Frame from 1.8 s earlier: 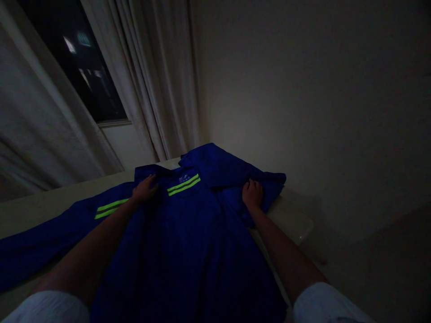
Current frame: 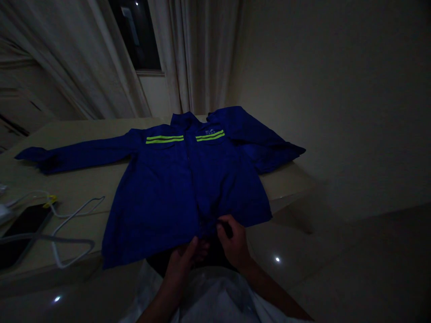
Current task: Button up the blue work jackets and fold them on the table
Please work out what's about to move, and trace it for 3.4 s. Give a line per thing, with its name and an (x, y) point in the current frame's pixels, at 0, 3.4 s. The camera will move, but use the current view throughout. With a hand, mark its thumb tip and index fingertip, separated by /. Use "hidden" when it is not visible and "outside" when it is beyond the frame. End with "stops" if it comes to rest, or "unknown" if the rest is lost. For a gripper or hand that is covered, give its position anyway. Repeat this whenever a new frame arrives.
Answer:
left hand: (197, 236)/(202, 242) (183, 127)/(179, 121)
right hand: (218, 225)/(216, 223) (203, 146)/(200, 145)

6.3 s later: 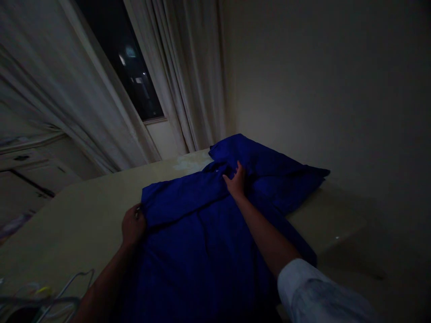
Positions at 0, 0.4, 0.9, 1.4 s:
right hand: (228, 175)/(238, 161) (246, 162)/(253, 154) (283, 163)/(291, 166) (226, 176)/(220, 168)

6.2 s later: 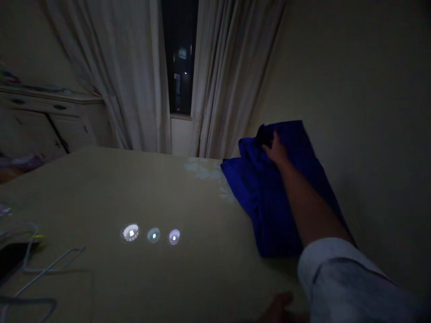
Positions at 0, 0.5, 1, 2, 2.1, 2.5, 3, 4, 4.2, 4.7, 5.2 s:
blue work jacket with neon stripes: (296, 170) (269, 196) (264, 206) (218, 217) (214, 212) (157, 174) (128, 163) (192, 204) (209, 215) (200, 224) (196, 225)
folded blue work jacket: (259, 202) (259, 202) (259, 202) (221, 252) (212, 245) (145, 194) (129, 175) stops
right hand: (265, 147)/(271, 142) (264, 180)/(269, 175) (264, 202)/(269, 203) (262, 213)/(270, 205) (259, 214)/(267, 206) (191, 191)/(206, 182) (217, 202)/(223, 191) (250, 208)/(255, 203) (265, 204)/(258, 205) (260, 209)/(260, 204) (259, 207)/(260, 203)

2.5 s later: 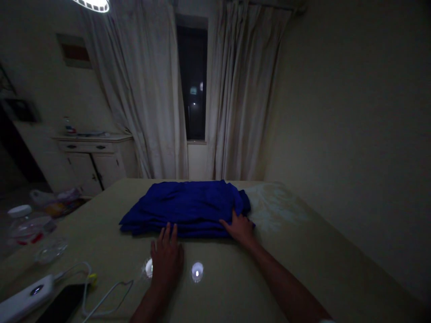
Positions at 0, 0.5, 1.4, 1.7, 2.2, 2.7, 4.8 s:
blue work jacket with neon stripes: (187, 203) (161, 194) (226, 235) (245, 247) (237, 259) (233, 260) (265, 305)
folded blue work jacket: (187, 229) (172, 210) stops
right hand: (221, 219)/(233, 208) (250, 230)/(252, 216) (287, 236)/(291, 229) (305, 231)/(295, 231) (300, 236)/(298, 230) (298, 235)/(298, 229) (355, 254)/(355, 250)

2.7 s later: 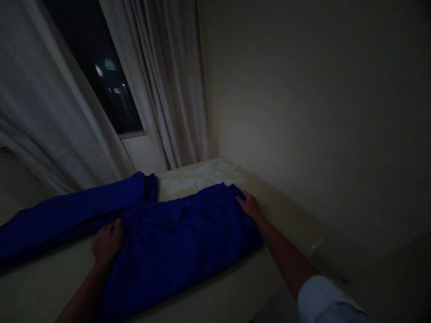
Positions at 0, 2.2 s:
blue work jacket with neon stripes: (178, 247) (201, 275)
left hand: (125, 220)/(126, 225) (150, 282)/(152, 277)
right hand: (236, 197)/(236, 192) (270, 195)/(271, 192)

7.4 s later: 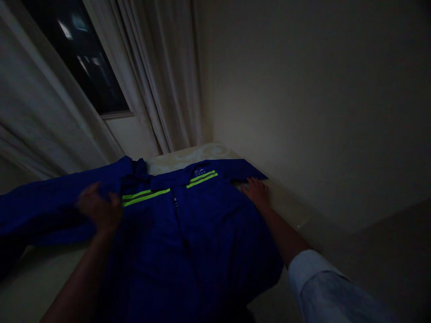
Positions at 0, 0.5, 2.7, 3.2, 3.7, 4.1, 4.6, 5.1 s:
blue work jacket with neon stripes: (185, 247) (186, 234) (191, 246) (191, 252) (190, 245) (191, 240) (191, 243) (192, 245)
right hand: (243, 185)/(248, 178) (243, 185)/(248, 178) (222, 322)/(209, 320) (169, 210)/(168, 200) (174, 184)/(169, 177) (173, 183)/(171, 181) (173, 183)/(174, 182) (171, 182)/(170, 180)

